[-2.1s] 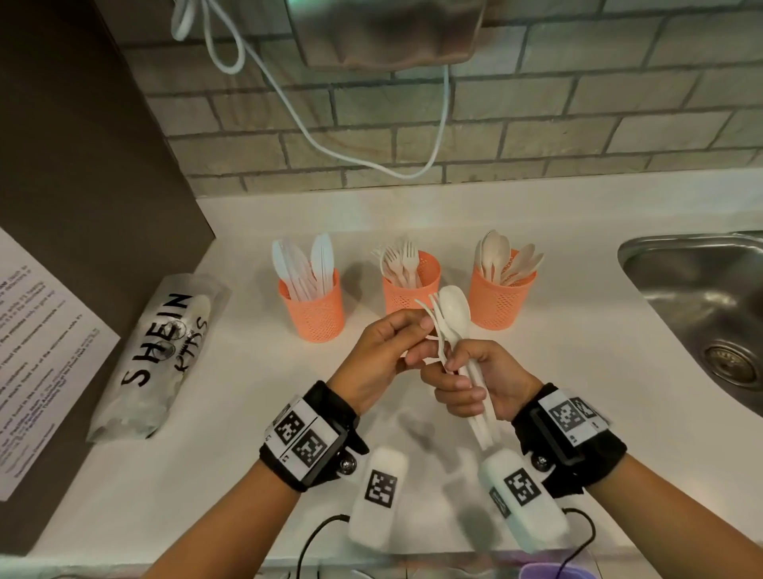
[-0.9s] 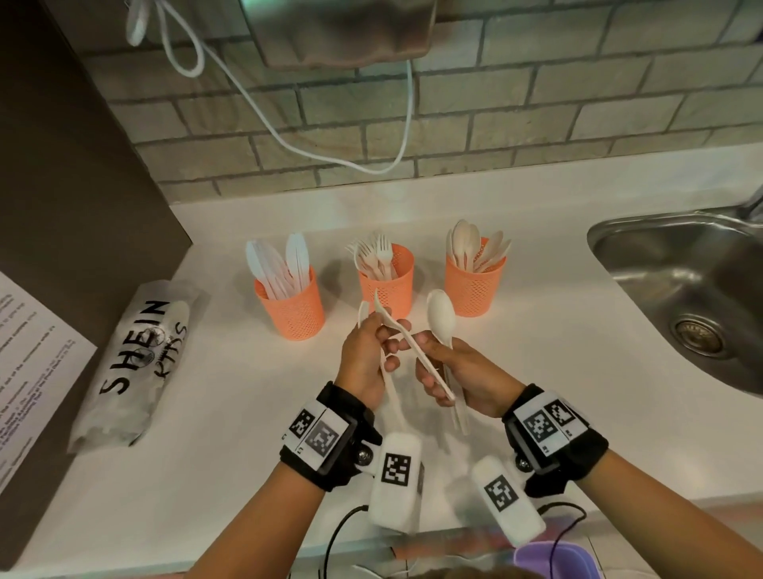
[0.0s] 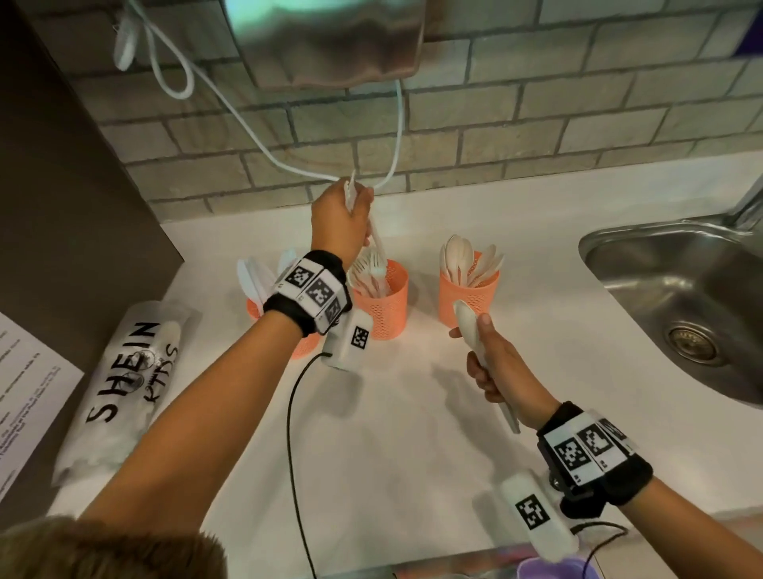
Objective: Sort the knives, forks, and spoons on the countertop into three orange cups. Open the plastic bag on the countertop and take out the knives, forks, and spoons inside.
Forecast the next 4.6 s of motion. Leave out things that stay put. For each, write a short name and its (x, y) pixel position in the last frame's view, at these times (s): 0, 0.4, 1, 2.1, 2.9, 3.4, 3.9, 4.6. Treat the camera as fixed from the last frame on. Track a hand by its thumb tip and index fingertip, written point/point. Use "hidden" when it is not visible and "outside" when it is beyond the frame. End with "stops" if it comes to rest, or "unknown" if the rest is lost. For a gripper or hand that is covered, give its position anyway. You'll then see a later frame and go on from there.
left hand: (367, 188)/(369, 200) (400, 255)/(386, 242) unknown

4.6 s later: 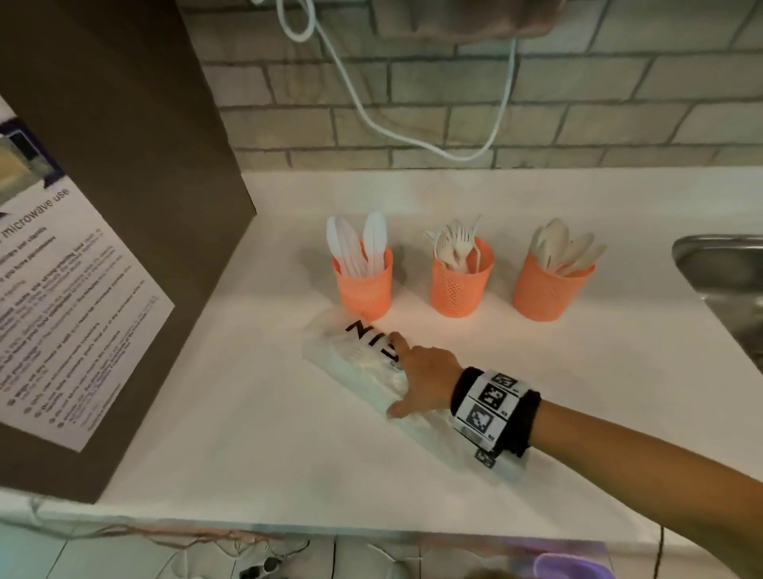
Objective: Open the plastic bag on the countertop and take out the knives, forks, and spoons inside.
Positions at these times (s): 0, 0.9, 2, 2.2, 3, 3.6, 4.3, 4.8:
clear SHEIN zip bag: hidden hidden (486, 399) (471, 409) (566, 337) (545, 324) (564, 317) (588, 324)

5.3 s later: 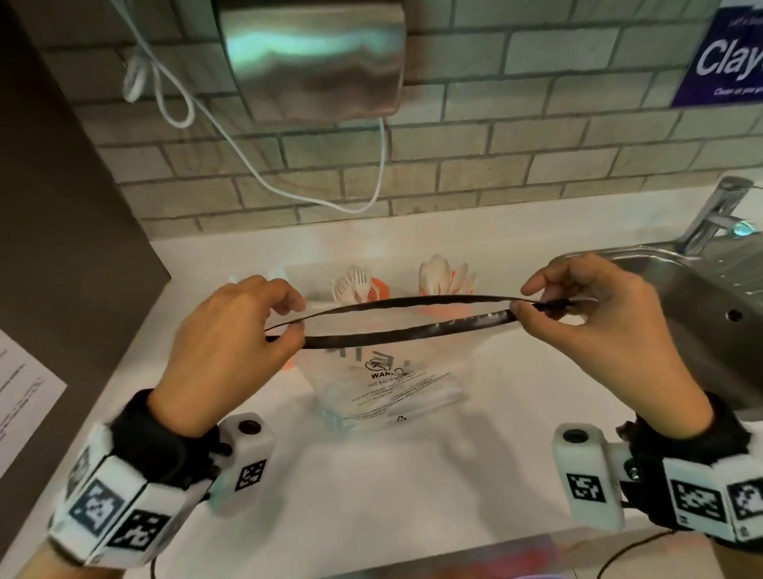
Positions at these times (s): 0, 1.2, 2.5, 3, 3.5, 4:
clear SHEIN zip bag: (391, 358) (425, 430) (422, 438) (416, 443) (416, 441) (405, 407)
left hand: (309, 312)/(308, 300) (343, 426)/(333, 429) (384, 440)/(395, 438) (314, 379)/(361, 382) (348, 422)/(373, 422) (351, 404)/(377, 356)
right hand: (511, 307)/(525, 295) (500, 414)/(488, 407) (504, 391)/(489, 389) (473, 418)/(444, 410) (465, 429)/(445, 406) (446, 405)/(428, 367)

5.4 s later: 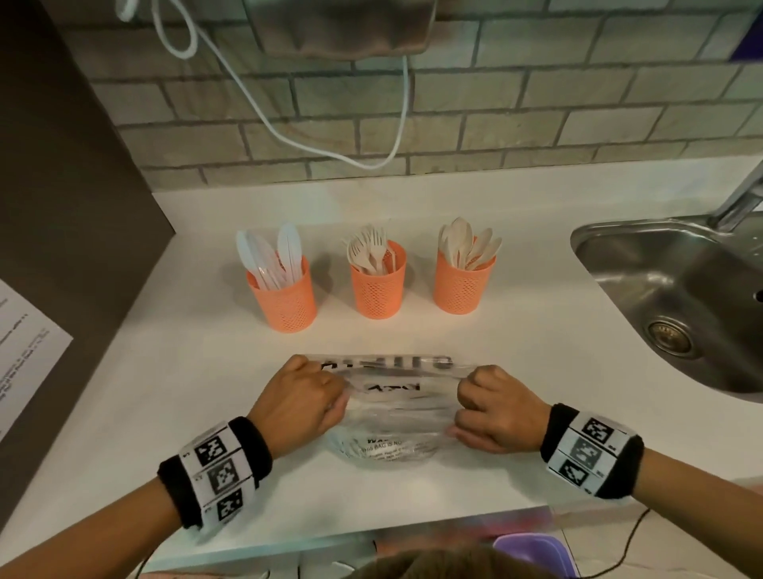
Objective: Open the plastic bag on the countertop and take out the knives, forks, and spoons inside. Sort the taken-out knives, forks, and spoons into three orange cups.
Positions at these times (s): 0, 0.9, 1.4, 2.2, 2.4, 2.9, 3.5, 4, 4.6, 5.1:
clear SHEIN zip bag: (393, 406) (380, 404) (370, 402) (368, 386) stops
bunch of white plastic cutlery: hidden (372, 406) (372, 406) hidden hidden hidden hidden hidden hidden (440, 227)
left hand: (351, 392)/(337, 404) (334, 487)/(340, 378) (335, 440)/(333, 382) unknown
right hand: (441, 415)/(462, 412) (404, 426)/(380, 344) (396, 420)/(376, 349) unknown

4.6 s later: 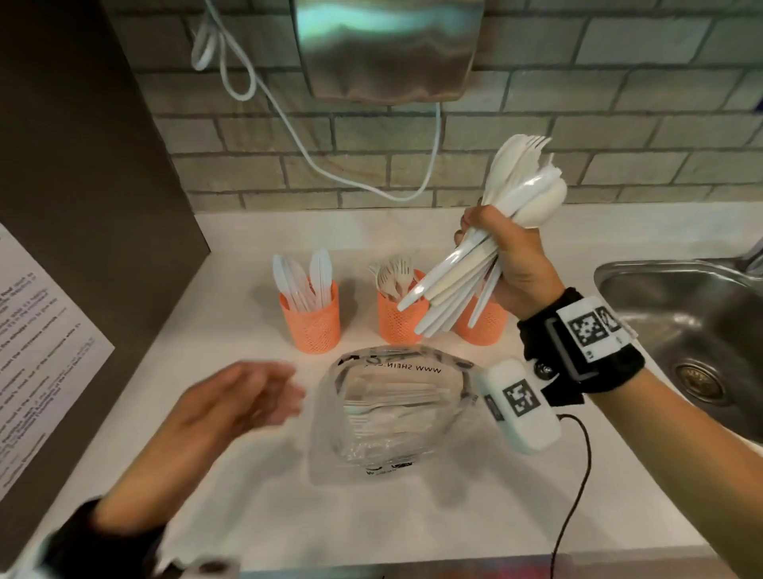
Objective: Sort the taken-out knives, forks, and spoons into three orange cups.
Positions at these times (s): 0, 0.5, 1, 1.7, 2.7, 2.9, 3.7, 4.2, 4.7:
bunch of white plastic cutlery: hidden (477, 265) (467, 277) (466, 310) (466, 331) (473, 330) (462, 346) (462, 354) (465, 342)
white plastic knives: hidden hidden hidden hidden (408, 312) (367, 274) (377, 287) (357, 254) (393, 288)

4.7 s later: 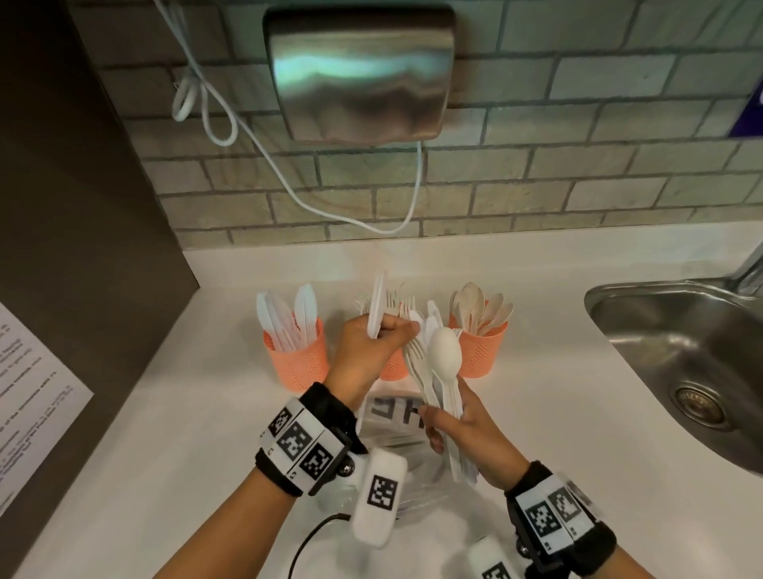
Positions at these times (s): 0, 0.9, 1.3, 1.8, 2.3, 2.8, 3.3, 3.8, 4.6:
bunch of white plastic cutlery: (442, 388) (445, 396) (451, 392) (454, 403) (455, 397) (458, 394) (456, 384) (457, 388) (463, 379)
white plastic knives: (372, 328) (365, 296) (358, 314) (392, 325) (398, 325) (401, 323) (390, 308) (387, 300) (340, 267)
left hand: (415, 322)/(415, 325) (380, 260)/(384, 269) (385, 282)/(399, 279) (435, 333)/(432, 322) (434, 330)/(429, 319) (436, 333)/(430, 333) (406, 297)/(409, 305) (412, 288)/(410, 292) (342, 225)/(360, 234)
right hand: (416, 409)/(416, 374) (425, 417)/(422, 382) (430, 409)/(431, 375) (433, 426)/(424, 383) (436, 419)/(429, 370) (434, 416)/(430, 365) (436, 409)/(432, 363) (436, 408)/(432, 368) (444, 405)/(439, 371)

